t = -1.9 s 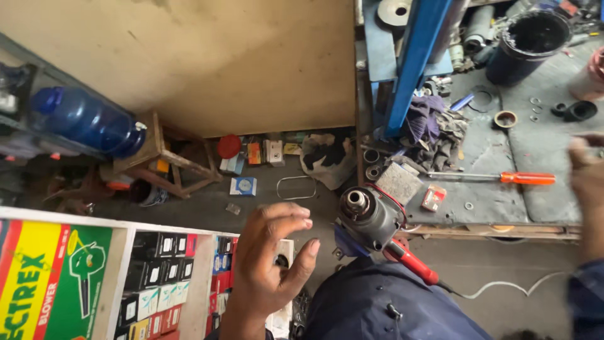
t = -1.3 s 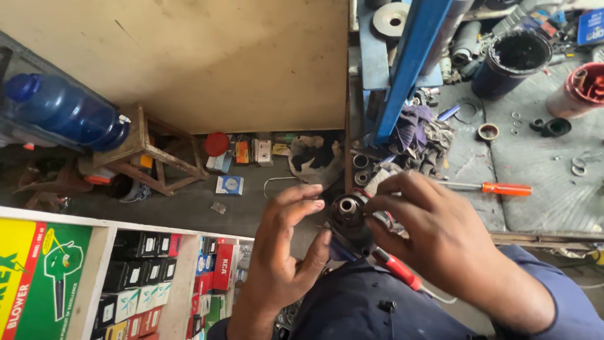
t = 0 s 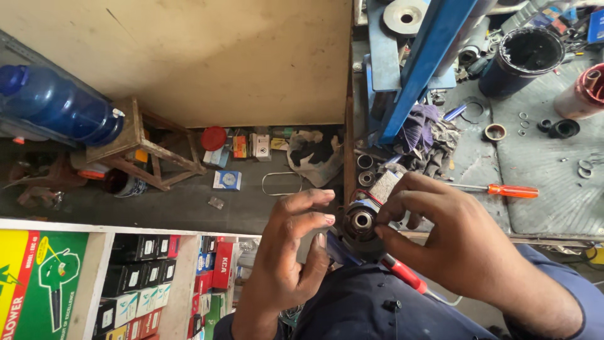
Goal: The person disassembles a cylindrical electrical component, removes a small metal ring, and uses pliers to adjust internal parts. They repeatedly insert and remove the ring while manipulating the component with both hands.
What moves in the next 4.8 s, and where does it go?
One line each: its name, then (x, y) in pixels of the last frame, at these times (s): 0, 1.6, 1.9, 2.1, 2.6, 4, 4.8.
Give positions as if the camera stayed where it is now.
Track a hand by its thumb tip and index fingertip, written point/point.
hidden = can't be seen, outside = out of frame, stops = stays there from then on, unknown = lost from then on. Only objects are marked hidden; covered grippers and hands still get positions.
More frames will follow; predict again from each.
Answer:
yellow-handled needle-nose pliers: hidden hidden hidden hidden outside (509, 287) outside
small metal retaining ring: (372, 224) hidden hidden hidden hidden (374, 282) (388, 290)
left hand: (322, 236)/(326, 217) (346, 321)/(311, 318) (340, 316)/(310, 313) (326, 283)/(304, 277) (270, 247)/(257, 239) (370, 308)/(363, 261) (384, 296)/(387, 289)

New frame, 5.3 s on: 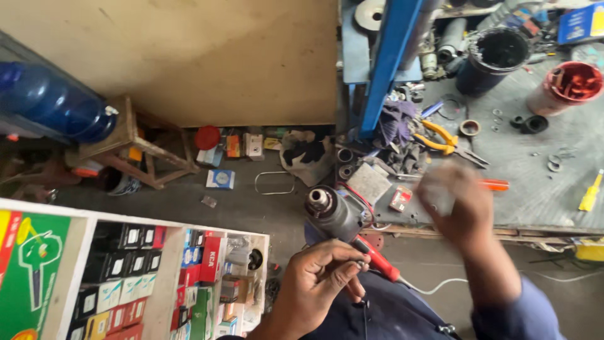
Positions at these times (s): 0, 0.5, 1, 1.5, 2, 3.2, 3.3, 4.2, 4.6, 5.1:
small metal retaining ring: (362, 264) (347, 247) (338, 202) (338, 203) (341, 202) (339, 203) (340, 203) (335, 203) hidden hidden
left hand: (356, 266)/(364, 262) (342, 254)/(348, 246) (319, 241)/(324, 228) (292, 226)/(292, 208) (300, 222)/(297, 200) (292, 216)/(295, 196) (294, 216)/(296, 194) (311, 221)/(293, 176) (310, 221)/(305, 182) (318, 251)/(307, 231)
right hand: (417, 180)/(425, 181) (352, 263)/(350, 251) (345, 212)/(344, 196) (347, 211)/(345, 196) (348, 215)/(348, 200) (351, 210)/(346, 198) (350, 209)/(344, 196) (356, 204)/(350, 195) (353, 226)/(359, 192) (442, 156)/(457, 132)

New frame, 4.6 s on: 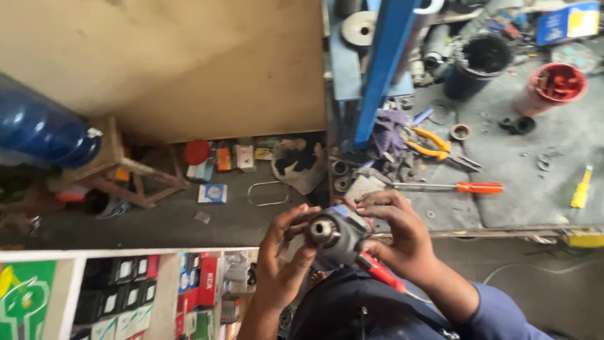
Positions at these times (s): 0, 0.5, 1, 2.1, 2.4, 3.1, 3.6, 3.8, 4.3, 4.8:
yellow-handled needle-nose pliers: (443, 150) (444, 149) (474, 133) (453, 302) (432, 267) (435, 278) (404, 269) (395, 284) hidden hidden
gray power drill with red handle: (340, 239) (340, 240) (340, 240) (381, 295) (391, 297) (397, 308) (382, 286) (379, 283) (357, 264) (394, 289)
left hand: (313, 247)/(304, 205) (323, 276)/(310, 257) (307, 315)/(258, 304) (516, 337)/(455, 171) (493, 283)/(428, 158) (480, 289)/(408, 177) (452, 277)/(379, 185) (448, 286)/(369, 189) outside/(303, 258) outside
right hand: (357, 247)/(360, 211) (436, 163)/(449, 138) (458, 145)/(481, 133) (376, 231)/(383, 194) (362, 241)/(356, 207) (335, 250)/(328, 211) (347, 236)/(346, 215) (347, 241)/(344, 220) (359, 248)/(350, 247) (374, 261)/(362, 238)

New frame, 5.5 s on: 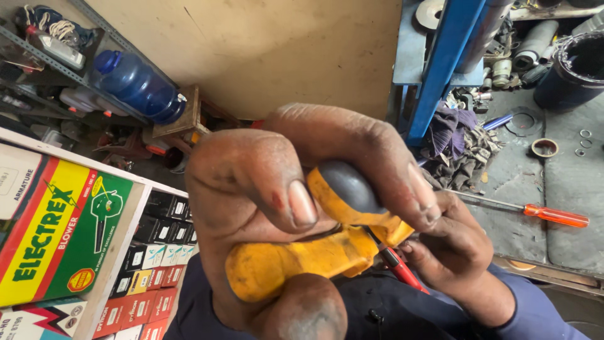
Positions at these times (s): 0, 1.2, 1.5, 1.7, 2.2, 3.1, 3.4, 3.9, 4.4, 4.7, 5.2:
yellow-handled needle-nose pliers: (340, 236) (331, 221) (343, 173) (360, 162) (390, 151) (387, 166) (386, 177) (389, 213) (289, 205) (293, 208) (322, 178)
gray power drill with red handle: (392, 260) (392, 256) (393, 261) (396, 270) (394, 277) hidden hidden hidden (354, 215) (353, 220) (354, 221)
left hand: (326, 287)/(303, 212) (373, 242)/(313, 112) (412, 187)/(378, 106) (429, 171)/(384, 73) (481, 146)/(457, 70) (449, 140)/(435, 106) (453, 152)/(440, 115) (500, 199)/(496, 149) (334, 206)/(312, 167) (334, 208)/(321, 184) (356, 214)/(318, 193)
right hand: (405, 243)/(413, 221) (389, 228)/(388, 216) (396, 213)/(400, 180) (394, 218)/(392, 176) (356, 168)/(341, 117) (357, 204)/(335, 174) (360, 214)/(337, 193) (359, 220)/(336, 208) (360, 218)/(337, 211) (365, 227)/(346, 183) (365, 228)/(345, 177)

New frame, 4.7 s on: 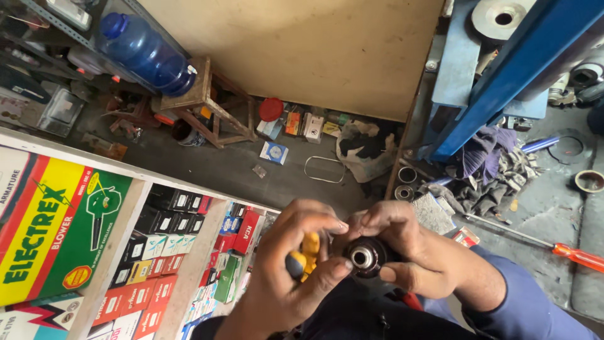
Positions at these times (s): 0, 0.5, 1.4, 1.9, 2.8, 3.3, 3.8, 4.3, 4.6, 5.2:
yellow-handled needle-nose pliers: (305, 255) (342, 222) (235, 205) (351, 221) (258, 176) (240, 188) (239, 184) (333, 239) (242, 248) (328, 244)
gray power drill with red handle: (370, 264) (369, 259) (372, 260) (379, 266) (378, 276) (377, 272) (375, 274) (368, 264) (363, 259) (365, 260)
left hand: (353, 265)/(339, 226) (378, 274)/(335, 236) (369, 266)/(386, 210) (363, 256)/(346, 212) (349, 260)/(337, 241) (352, 270)/(342, 247) (344, 266)/(329, 247) (365, 281)/(317, 263) (373, 271)/(323, 281) (370, 283)/(327, 270)
right hand: (382, 272)/(367, 220) (381, 268)/(365, 207) (382, 269)/(361, 190) (384, 265)/(362, 200) (389, 267)/(366, 194) (386, 267)/(365, 195) (383, 270)/(361, 205) (381, 274)/(355, 210) (375, 276)/(353, 212) (376, 283)/(354, 219)

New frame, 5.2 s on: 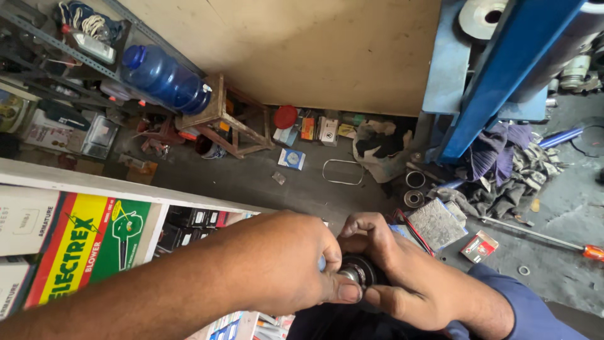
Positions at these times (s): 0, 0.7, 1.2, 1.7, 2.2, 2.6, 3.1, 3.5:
yellow-handled needle-nose pliers: (319, 263) (201, 249) (241, 214) (305, 256) outside outside (207, 323) (244, 251)
gray power drill with red handle: (361, 276) (359, 280) (363, 282) (366, 285) (364, 299) (368, 300) (373, 285) (375, 276)
left hand: (358, 303)/(320, 288) (352, 307)/(324, 276) (328, 300)/(328, 274) (338, 300)/(317, 244) outside outside/(61, 281) (193, 310)/(117, 246) (168, 225)/(140, 208)
right hand: (371, 299)/(348, 236) (374, 296)/(350, 240) (374, 289)/(357, 231) (396, 315)/(359, 213) outside/(367, 206) (372, 326)/(429, 311) (366, 305)/(395, 284) (406, 331)/(416, 296)

